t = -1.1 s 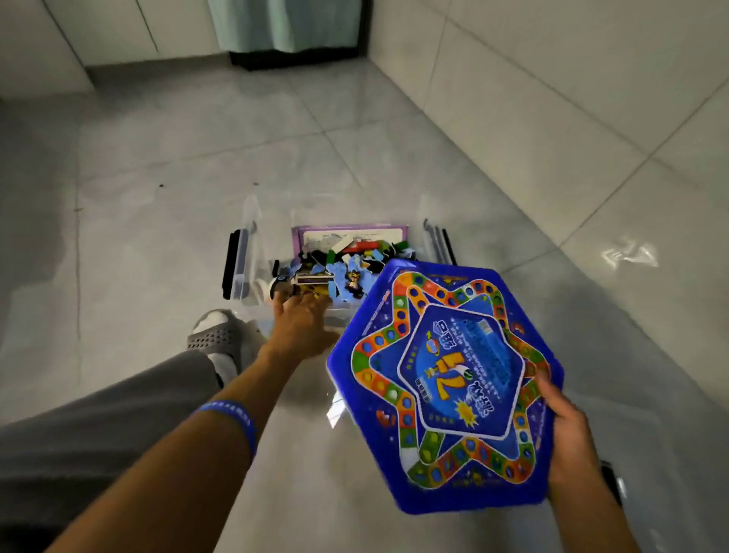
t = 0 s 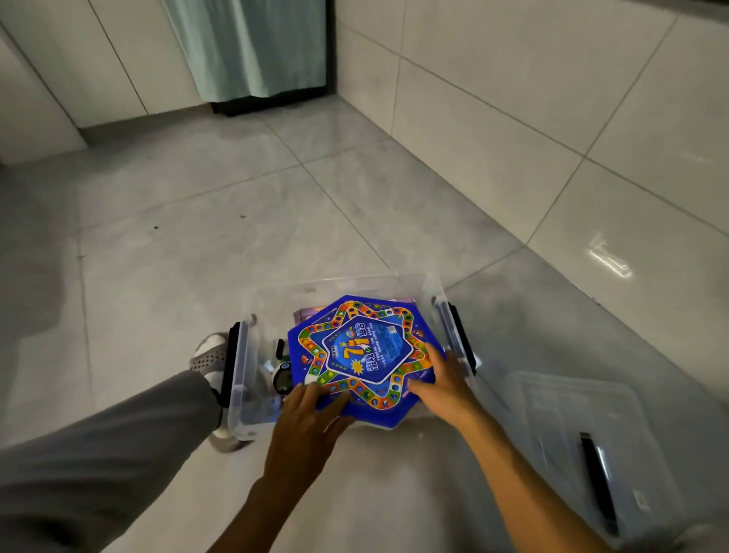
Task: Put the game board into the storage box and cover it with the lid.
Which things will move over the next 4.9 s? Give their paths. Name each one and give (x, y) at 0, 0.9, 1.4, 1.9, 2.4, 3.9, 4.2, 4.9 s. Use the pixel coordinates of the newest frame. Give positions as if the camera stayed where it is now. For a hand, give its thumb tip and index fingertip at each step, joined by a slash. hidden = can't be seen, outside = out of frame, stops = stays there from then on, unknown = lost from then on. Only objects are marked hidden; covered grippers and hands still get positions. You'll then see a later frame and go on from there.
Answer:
blue hexagonal game board: (364, 356) (351, 337) (358, 343) stops
clear plastic lid with black handle: (592, 470) (592, 470) (585, 445) (443, 301) (349, 352) (369, 339) stops
left hand: (351, 415)/(342, 399) (400, 401)/(386, 365) (401, 385)/(387, 357) (342, 389)/(345, 402) (311, 397)/(281, 357) (283, 356)/(264, 338) (353, 377)/(331, 340) (353, 373)/(331, 340)
right hand: (406, 380)/(419, 341) (520, 427)/(536, 413) (511, 456)/(527, 448) (457, 386)/(455, 365) (446, 418)/(422, 389) (399, 398)/(412, 358) (467, 363)/(495, 351) (467, 352)/(489, 353)

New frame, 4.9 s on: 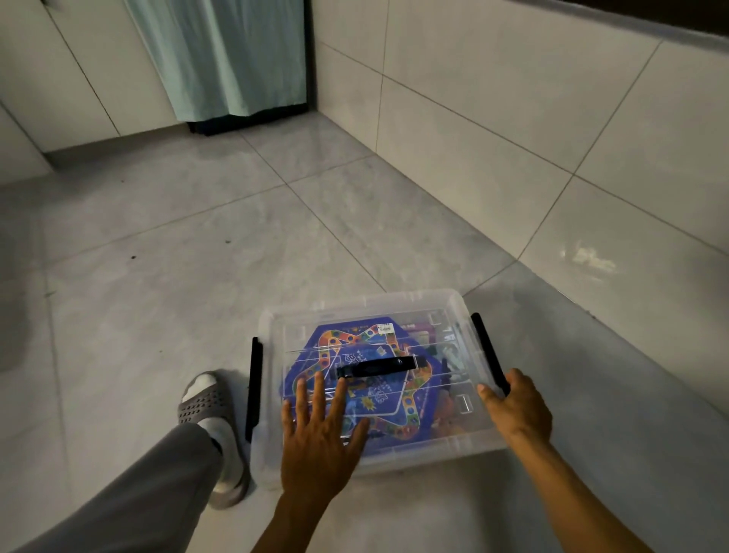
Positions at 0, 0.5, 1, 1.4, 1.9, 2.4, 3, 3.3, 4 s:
blue hexagonal game board: (366, 381) (366, 381) (367, 386) (381, 357) outside outside (279, 12) (287, 56) (311, 93)
clear plastic storage box with black latches: (376, 388) (376, 388) (383, 386) (396, 354) outside outside (283, 5) (290, 53) (314, 92)
clear plastic lid with black handle: (377, 376) (377, 376) (382, 375) (393, 345) outside outside (284, 4) (291, 52) (314, 90)
left hand: (365, 420)/(338, 382) (366, 425)/(341, 378) (274, 382)/(270, 399) (281, 335)/(271, 360) outside outside outside (244, 38)/(239, 46) (286, 87)/(280, 99)
right hand: (481, 385)/(502, 385) (479, 384)/(496, 356) (467, 359)/(472, 365) (483, 329)/(488, 339) outside outside (341, 2)/(347, 20) (331, 49)/(334, 62) (340, 86)/(340, 116)

